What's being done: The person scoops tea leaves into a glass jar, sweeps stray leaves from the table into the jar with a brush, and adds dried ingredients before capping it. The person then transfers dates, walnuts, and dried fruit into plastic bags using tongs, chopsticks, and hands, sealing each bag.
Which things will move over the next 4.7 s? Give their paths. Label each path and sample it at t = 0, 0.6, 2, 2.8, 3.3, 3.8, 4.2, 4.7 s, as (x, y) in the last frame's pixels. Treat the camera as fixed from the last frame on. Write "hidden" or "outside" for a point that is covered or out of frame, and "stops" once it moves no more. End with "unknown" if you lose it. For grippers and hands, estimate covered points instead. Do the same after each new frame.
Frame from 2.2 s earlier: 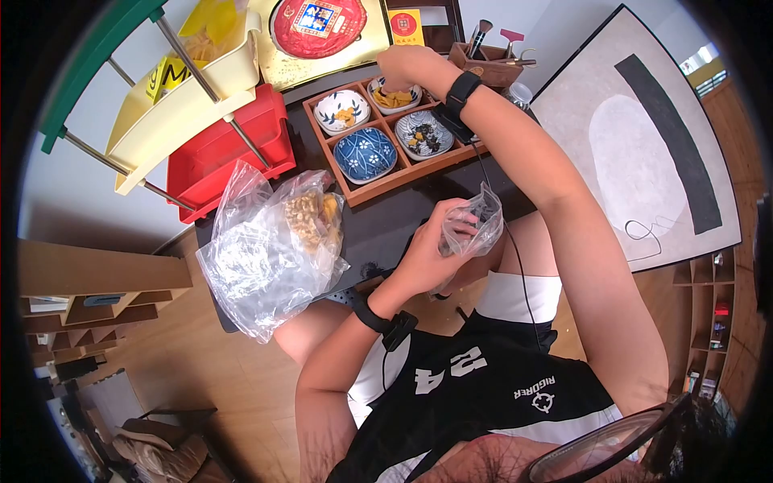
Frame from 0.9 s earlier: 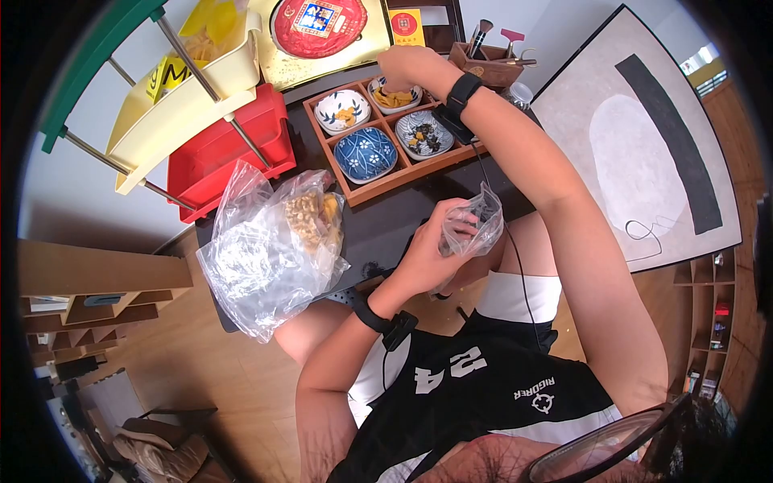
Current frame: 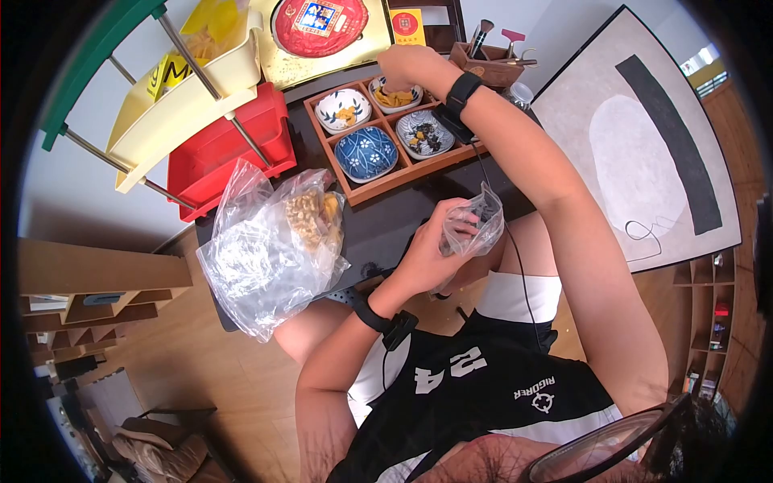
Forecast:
small clear plastic bag: (475, 225) hidden hidden hidden (475, 226) (474, 226) (429, 182) (469, 160)

